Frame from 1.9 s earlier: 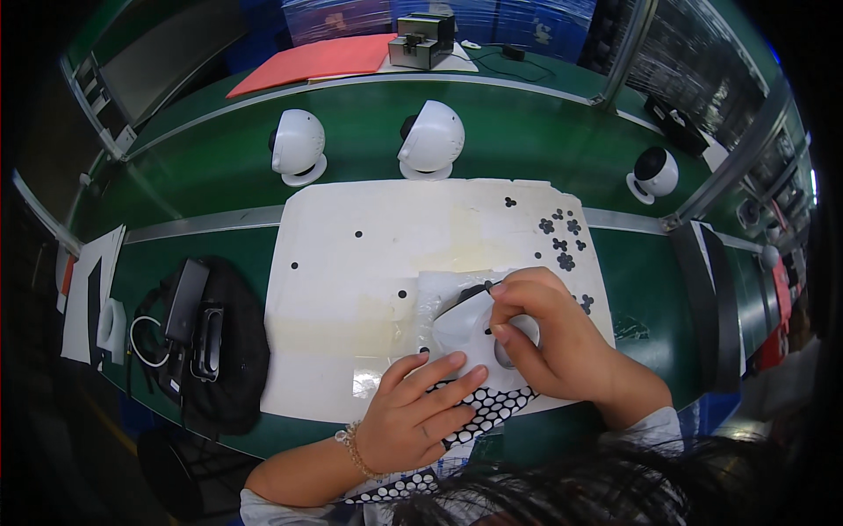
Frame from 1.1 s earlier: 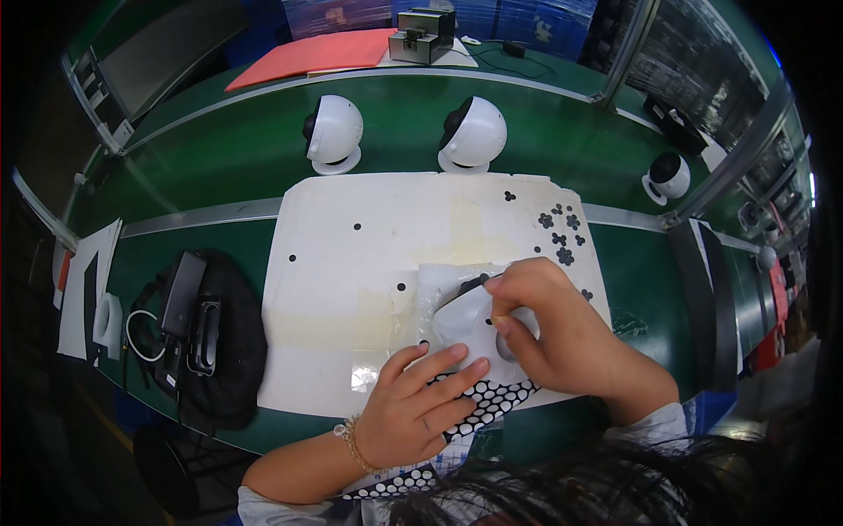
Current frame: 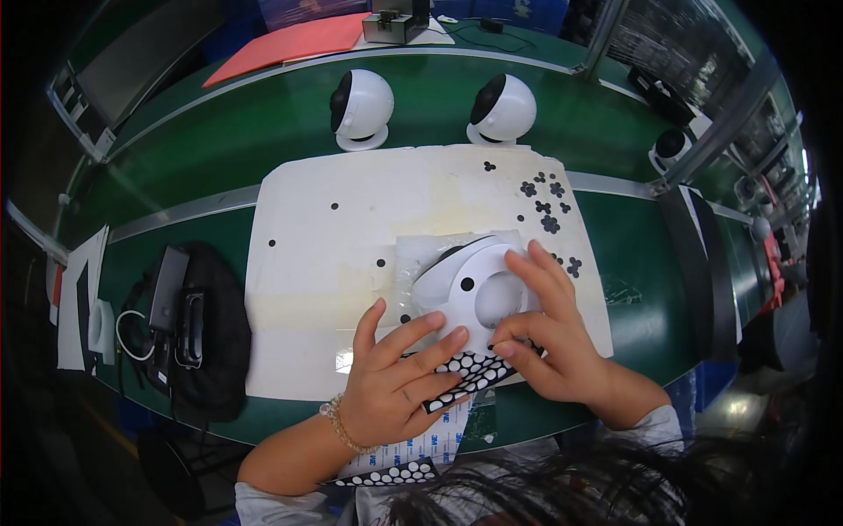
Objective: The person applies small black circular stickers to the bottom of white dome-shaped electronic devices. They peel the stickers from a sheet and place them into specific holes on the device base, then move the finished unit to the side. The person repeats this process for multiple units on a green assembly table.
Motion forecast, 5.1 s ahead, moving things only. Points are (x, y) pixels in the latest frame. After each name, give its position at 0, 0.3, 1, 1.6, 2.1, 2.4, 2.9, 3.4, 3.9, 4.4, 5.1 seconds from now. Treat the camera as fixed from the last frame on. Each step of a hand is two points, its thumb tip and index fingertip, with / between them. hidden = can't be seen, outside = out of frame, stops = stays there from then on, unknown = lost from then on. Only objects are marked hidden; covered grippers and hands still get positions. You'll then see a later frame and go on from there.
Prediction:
white dome-shaped device: (474, 289) (479, 289) (488, 293) (490, 291) (492, 291) (492, 291) (495, 292) (498, 289) (474, 64) (556, 81) (556, 81)
white dome-shaped device: (361, 108) (361, 108) (361, 108) (361, 108) (361, 108) (361, 108) (361, 108) (361, 108) (361, 108) (361, 108) (625, 159)
white dome-shaped device: (502, 109) (502, 109) (502, 109) (502, 109) (502, 109) (502, 109) (502, 109) (502, 109) (502, 109) (652, 138) (647, 155)
black sticker sheet with white dots: (466, 375) (470, 373) (475, 368) (477, 366) (478, 369) (477, 369) (477, 369) (477, 368) (473, 375) (455, 373) (468, 358)
left hand: (458, 394)/(448, 383) (459, 393)/(450, 384) (463, 397)/(442, 384) (459, 395)/(441, 383) (457, 395)/(444, 384) (458, 395)/(445, 384) (457, 394)/(444, 383) (456, 395)/(442, 384) (440, 412)/(449, 391) (416, 409)/(418, 393) (438, 397)/(448, 372)
right hand: (501, 349)/(502, 343) (502, 367)/(509, 343) (505, 388)/(503, 389) (524, 369)/(529, 359) (534, 322)/(532, 315) (534, 322)/(532, 316) (530, 319)/(534, 313) (528, 320)/(520, 292) (441, 149)/(436, 139) (613, 162)/(618, 161) (604, 204)/(620, 184)

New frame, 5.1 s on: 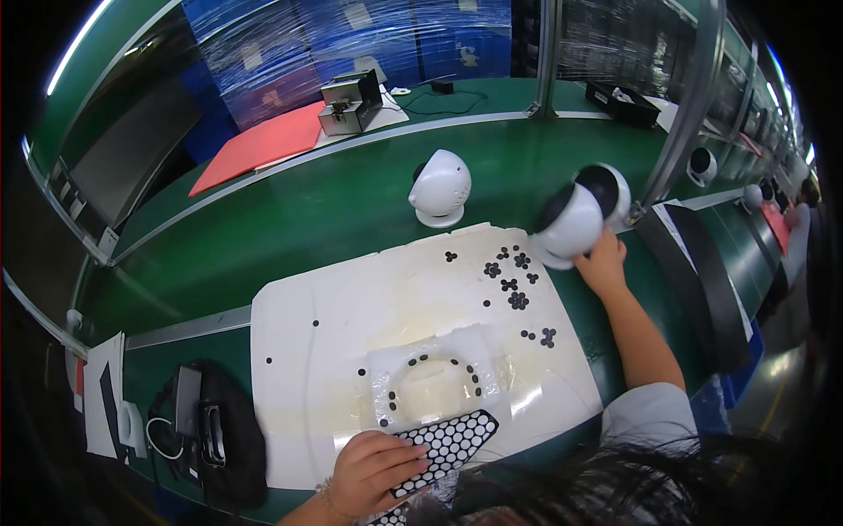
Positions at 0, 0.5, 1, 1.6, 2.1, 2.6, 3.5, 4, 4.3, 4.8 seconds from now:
white dome-shaped device: (568, 224) (597, 315) (455, 344) (435, 392) (433, 408) (433, 408) (433, 408) (433, 408) (429, 401) (427, 399)
white dome-shaped device: (605, 193) (648, 265) (640, 267) stops
black sticker sheet with white dots: (441, 446) (439, 443) (439, 443) (419, 473) (421, 473) (418, 465) (414, 473) (439, 458) (451, 462) (454, 460)
small black round sticker: hidden hidden hidden hidden hidden (490, 431) (488, 430) (464, 338) (452, 291) (455, 293)
left hand: (419, 481)/(423, 460) (423, 473)/(428, 454) (422, 480)/(437, 464) (393, 493)/(390, 479) (392, 483)/(389, 473) (381, 478)/(382, 472) (383, 480)/(384, 471) (403, 487)/(416, 478) (409, 490)/(430, 483) (416, 493)/(426, 479)
right hand: (577, 252)/(590, 226) (585, 356)/(593, 328) (540, 292)/(525, 296) (494, 395)/(497, 376) (461, 475)/(451, 451) (494, 466)/(484, 448) (483, 461)/(469, 448) (488, 396)/(488, 358) (462, 362)/(451, 293) (459, 367)/(456, 291)

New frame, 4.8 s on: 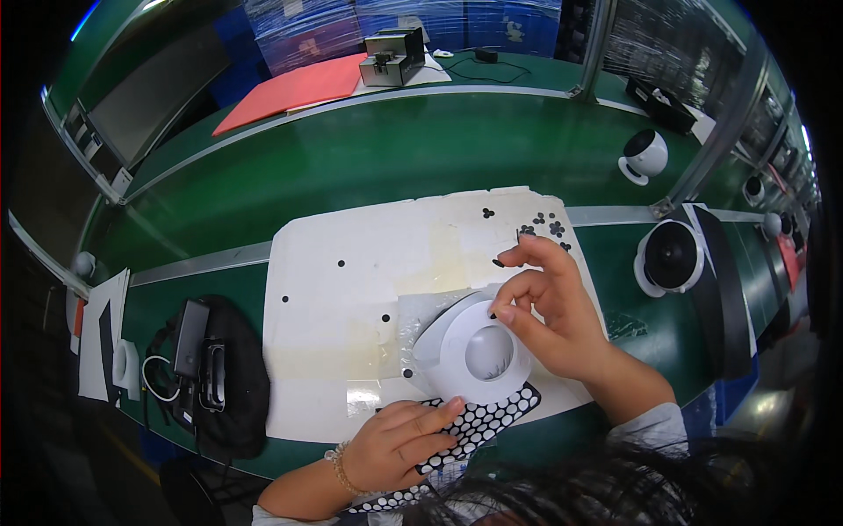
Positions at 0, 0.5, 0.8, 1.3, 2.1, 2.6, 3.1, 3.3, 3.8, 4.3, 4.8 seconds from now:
black sticker sheet with white dots: (479, 421) (477, 419) (479, 421) (474, 422) (474, 419) (475, 419) (473, 417) (474, 417) (462, 427) (462, 423) (437, 436)
small black round sticker: (498, 263) (478, 310) (465, 340) (455, 351) stops
small black round sticker: (518, 237) (512, 311) (479, 279) (464, 307) (494, 392) stops
left hand: (433, 453)/(449, 438) (429, 453)/(446, 435) (432, 450)/(448, 433) (439, 449)/(450, 436) (439, 442)/(448, 433) (439, 442)/(448, 431) (436, 444)/(446, 432) (436, 444)/(446, 432) (433, 444)/(435, 429) (425, 429)/(424, 418) (443, 444)/(438, 436)
right hand: (505, 318)/(518, 235) (511, 334)/(500, 316) (490, 340)/(479, 289) (475, 353)/(458, 318) (500, 391)/(500, 389) unknown

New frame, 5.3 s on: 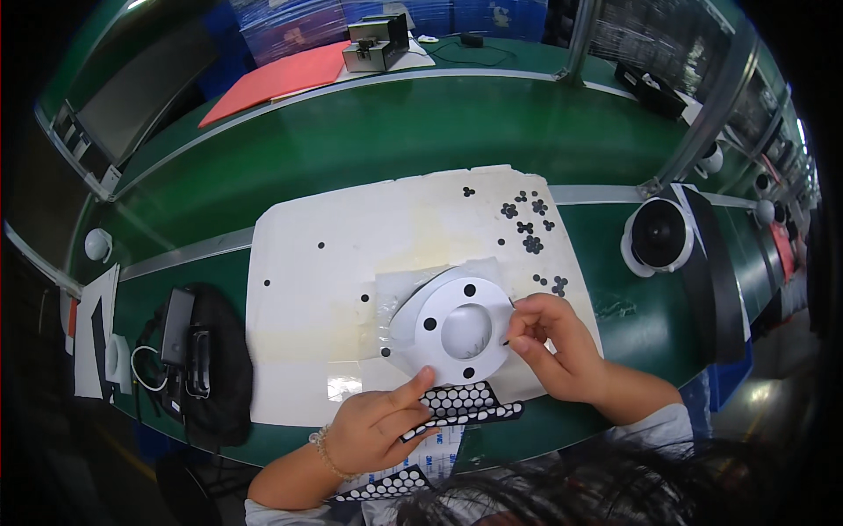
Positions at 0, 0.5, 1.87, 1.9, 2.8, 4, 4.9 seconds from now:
white dome-shaped device: (453, 326) (453, 326) (534, 137) (534, 138) (641, 151) stops
white dome-shaped device: (657, 235) (657, 235) (657, 235) (657, 235) (549, 294) (436, 332) (436, 332)
black sticker sheet with white dots: (458, 408) (459, 408) (458, 410) (459, 410) (463, 411) (425, 412) (433, 426)
small black round sticker: hidden hidden hidden hidden hidden (410, 392) (393, 412)
left hand: (419, 430)/(424, 415) (421, 431)/(423, 415) (417, 441)/(425, 429) (417, 441)/(424, 429) (429, 443)/(430, 430) (412, 413)/(411, 389) (428, 443)/(420, 422)
right hand: (517, 345)/(512, 305) (516, 348)/(509, 306) (524, 185)/(517, 152) (523, 191)/(517, 159) (590, 272)/(622, 198) (434, 445)/(429, 431) (425, 455)/(401, 445)

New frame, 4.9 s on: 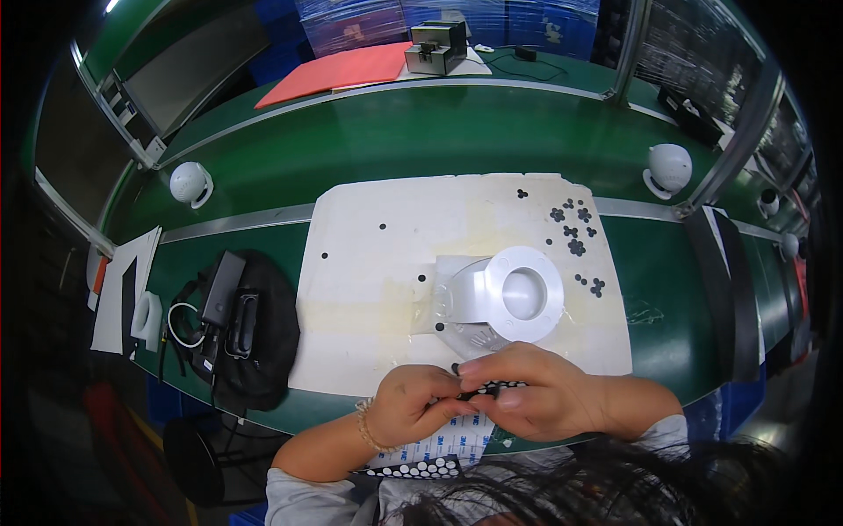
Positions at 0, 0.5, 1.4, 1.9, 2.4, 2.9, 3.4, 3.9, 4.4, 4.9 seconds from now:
white dome-shaped device: (506, 296) (510, 292) (518, 283) (515, 295) (507, 283) (501, 288) (494, 294) (493, 297) (500, 301) (492, 309)
black sticker sheet with white dots: (485, 391) (512, 382) (508, 388) (509, 388) (510, 387) (511, 385) (513, 382) (511, 383) (498, 385) (502, 381)
small black round sticker: hidden (557, 268) (541, 280) stops
small black round sticker: hidden (578, 212) (551, 235) (548, 245) (505, 285) stops
small black round sticker: (456, 368) (608, 194) (576, 204) (596, 246) (525, 223) (523, 270) (512, 345) (509, 346) (504, 343) (504, 343)
left hand: (473, 412)/(468, 391) (478, 388)/(466, 372) (469, 405)/(458, 395) (471, 402)/(461, 390) (478, 402)/(467, 389) (478, 399)/(467, 386) (481, 392)/(465, 383) (483, 394)/(467, 385) (485, 396)/(464, 385) (479, 394)/(461, 389)
right hand: (477, 415)/(462, 396) (570, 270)/(607, 191) (554, 285)/(573, 204) (557, 293)/(571, 244) (516, 293)/(524, 226) (526, 308)/(514, 282) (520, 345)/(520, 343) (524, 371)/(517, 346) (500, 406)/(494, 371) (514, 405)/(507, 402)

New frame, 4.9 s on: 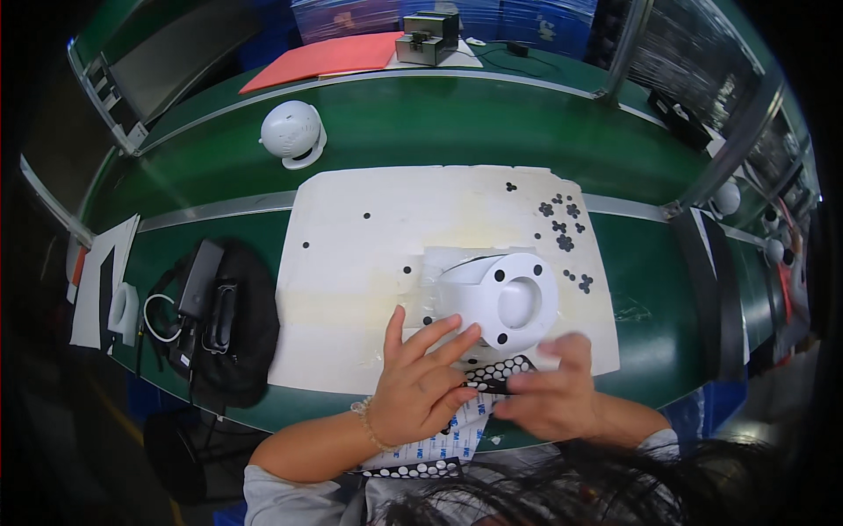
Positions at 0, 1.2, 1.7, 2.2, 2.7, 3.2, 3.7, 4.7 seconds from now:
white dome-shaped device: (498, 301) (509, 299) (493, 299) (562, 140) (592, 146) stops
white dome-shaped device: (292, 133) (292, 133) (292, 133) (292, 133) (361, 116) (453, 115) (501, 294) (504, 289)
black sticker sheet with white dots: (498, 376) (515, 379) (507, 381) (503, 383) (498, 386) (494, 388) (510, 384) (464, 381)
left hand: (474, 390)/(455, 384) (474, 391)/(453, 384) (475, 390)/(457, 383) (490, 400)/(482, 380) (487, 395)/(475, 382) (485, 403)/(482, 387) (470, 392)/(471, 376) (453, 385)/(450, 378)
right hand: (510, 400)/(505, 397) (539, 340)/(537, 325) (543, 318)/(529, 298) (553, 171)/(551, 159) (395, 179)/(396, 150) (465, 137)/(468, 120) (537, 262)/(532, 254) (503, 396)/(488, 387)

